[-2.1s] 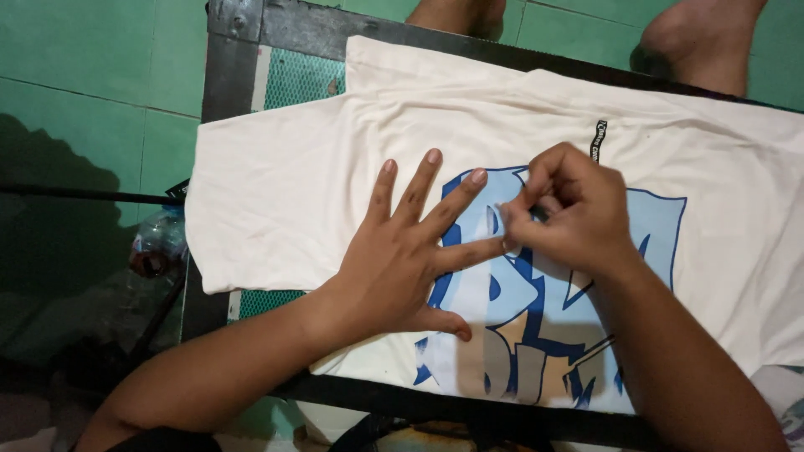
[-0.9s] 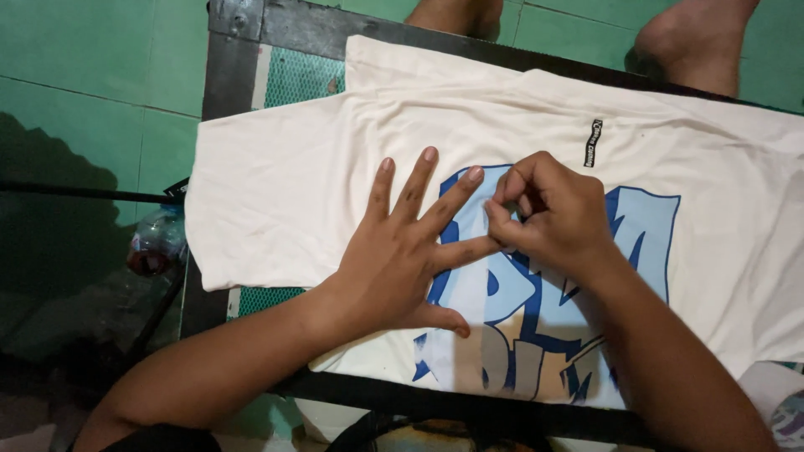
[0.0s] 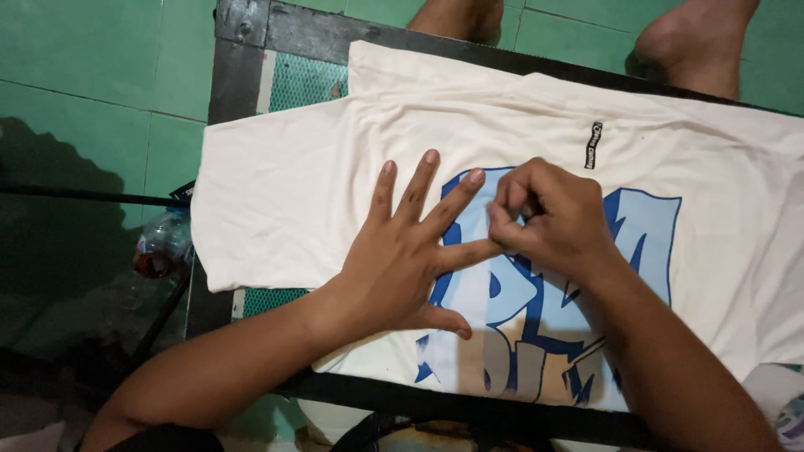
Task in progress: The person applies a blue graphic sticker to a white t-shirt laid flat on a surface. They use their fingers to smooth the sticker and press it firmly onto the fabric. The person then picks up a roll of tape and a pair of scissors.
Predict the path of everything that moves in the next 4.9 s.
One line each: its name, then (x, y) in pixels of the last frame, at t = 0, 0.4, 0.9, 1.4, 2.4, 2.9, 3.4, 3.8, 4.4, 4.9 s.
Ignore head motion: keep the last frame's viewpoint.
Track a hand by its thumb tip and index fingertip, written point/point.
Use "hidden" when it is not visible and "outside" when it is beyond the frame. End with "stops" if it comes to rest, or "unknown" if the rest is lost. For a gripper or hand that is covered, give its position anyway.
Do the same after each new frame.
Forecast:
left hand: (470, 336)/(517, 231) (469, 335)/(510, 237) (470, 334)/(517, 238) (480, 264)/(473, 164) (485, 268)/(481, 167) (482, 268)/(480, 164) (482, 267)/(507, 214) (490, 277)/(511, 201) (489, 247)/(472, 158) (508, 304)/(483, 214)
right hand: (495, 207)/(513, 208) (497, 208)/(518, 216) (504, 193)/(539, 203) (489, 212)/(519, 221) (494, 219)/(520, 229) (493, 214)/(514, 234) (577, 158)/(555, 150) (559, 158)/(546, 168) (532, 198)/(520, 203) (610, 272)/(607, 250)

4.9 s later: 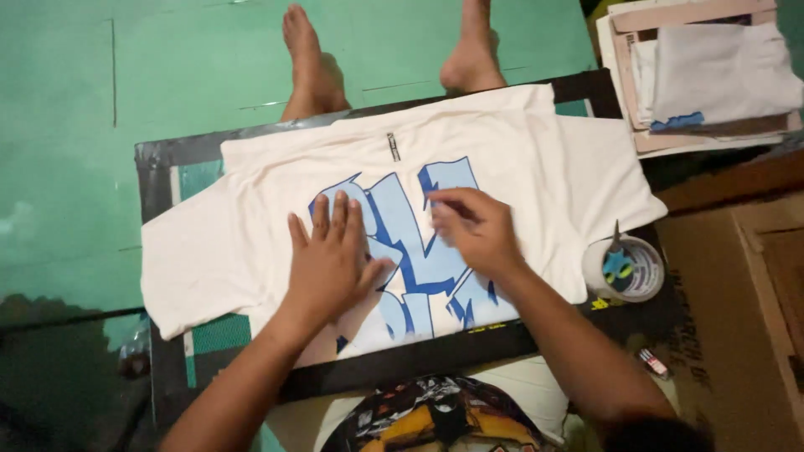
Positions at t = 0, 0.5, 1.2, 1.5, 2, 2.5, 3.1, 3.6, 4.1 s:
small blue and green scissors: (617, 260) (617, 260) (617, 260) (617, 260) (617, 260) (617, 260) hidden hidden (541, 275)
left hand: (390, 259)/(357, 204) (390, 234)/(363, 191) (381, 231)/(372, 217) (380, 231)/(371, 215) (398, 246)/(380, 203) (385, 230)/(348, 183) (391, 244)/(373, 210) (395, 248)/(375, 207) (423, 266)/(415, 228)
right hand: (438, 210)/(429, 196) (468, 241)/(476, 215) (512, 212)/(559, 172) (492, 219)/(527, 161) (493, 223)/(488, 198) (524, 219)/(521, 207) (617, 268)/(609, 239) (656, 274)/(651, 243) (562, 268)/(567, 257)

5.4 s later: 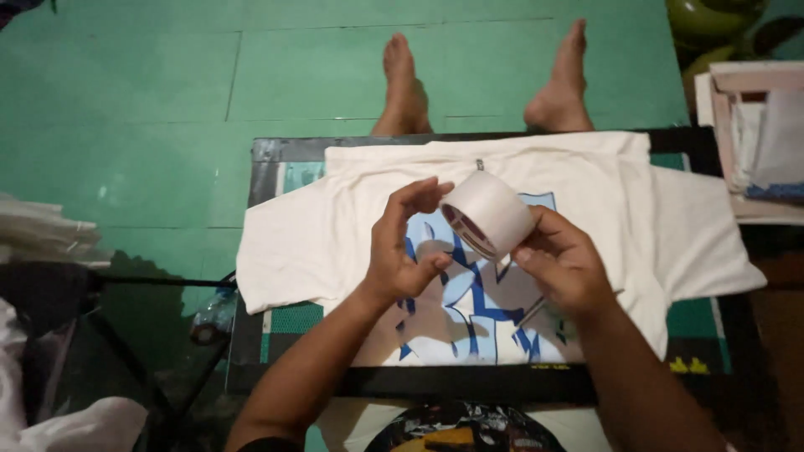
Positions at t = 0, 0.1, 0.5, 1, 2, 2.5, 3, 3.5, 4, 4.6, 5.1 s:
roll of clear tape: (486, 215) (469, 202) (455, 214) (462, 213) (468, 211) (463, 209) (463, 209) (461, 213) (463, 220) (464, 225) (469, 226)
left hand: (454, 266)/(432, 178) (454, 265)/(410, 177) (465, 259)/(415, 178) (464, 245)/(434, 186) (457, 237)/(434, 205) (456, 234)/(427, 191) (455, 234)/(433, 195) (425, 212)/(430, 199) (428, 210)/(433, 204) (431, 215)/(435, 210) (439, 225)/(439, 213)
right hand: (522, 256)/(512, 235) (497, 245)/(491, 226) (464, 249)/(469, 239) (470, 242)/(470, 240) (469, 239)/(468, 234) (466, 242)/(467, 235) (466, 242)/(466, 233) (468, 243)/(466, 236) (472, 243)/(472, 224) (484, 243)/(480, 220) (493, 239)/(485, 213)

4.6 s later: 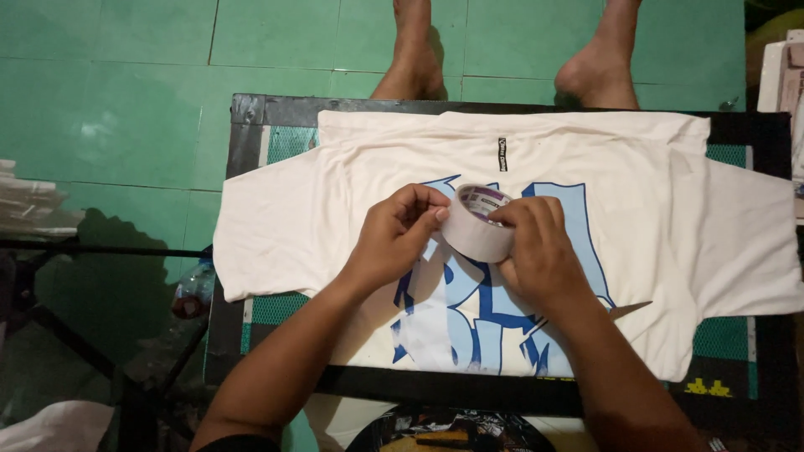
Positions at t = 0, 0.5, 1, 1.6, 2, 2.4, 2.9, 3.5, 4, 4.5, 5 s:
roll of clear tape: (479, 222) (485, 223) (483, 225) (481, 228) (479, 230) (476, 233) (478, 232) (479, 233) (479, 232) (483, 238) (507, 247)
left hand: (441, 211)/(446, 205) (449, 222)/(451, 207) (450, 218)/(453, 207) (445, 213)/(447, 206) (435, 203)/(443, 207) (443, 209)/(448, 211) (439, 227)/(443, 210) (441, 223)/(447, 196) (446, 215)/(450, 206) (447, 217)/(453, 210) (454, 226)/(461, 221)
right hand: (499, 242)/(498, 216) (511, 238)/(505, 210) (499, 248)/(500, 211) (476, 261)/(497, 217) (473, 268)/(495, 223) (467, 267)/(490, 226) (466, 267)/(490, 224) (470, 262)/(493, 223) (469, 262)/(492, 220) (478, 268)/(498, 222) (518, 266)/(519, 234)

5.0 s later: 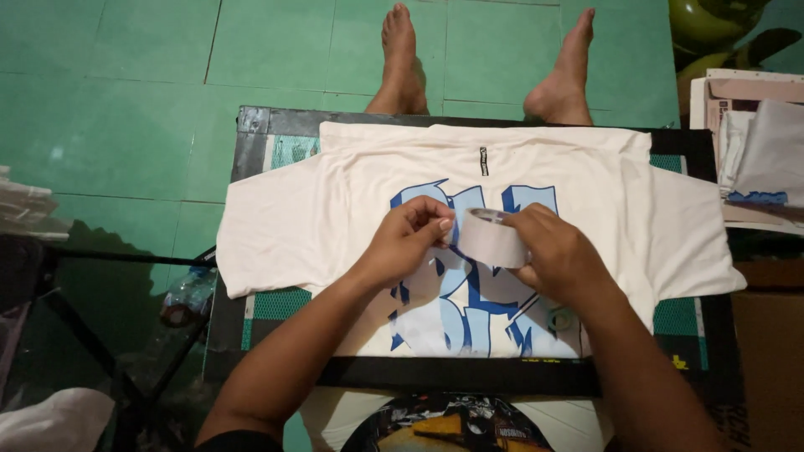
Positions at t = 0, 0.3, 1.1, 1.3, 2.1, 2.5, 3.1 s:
roll of clear tape: (494, 237) (506, 233) (511, 242) (521, 238) (543, 248) (559, 228) (568, 243)
right hand: (503, 255)/(504, 225) (512, 254)/(518, 218) (515, 266)/(520, 224) (522, 262)/(528, 224) (541, 275)/(544, 231) (559, 257)/(567, 225) (553, 260)/(567, 231)

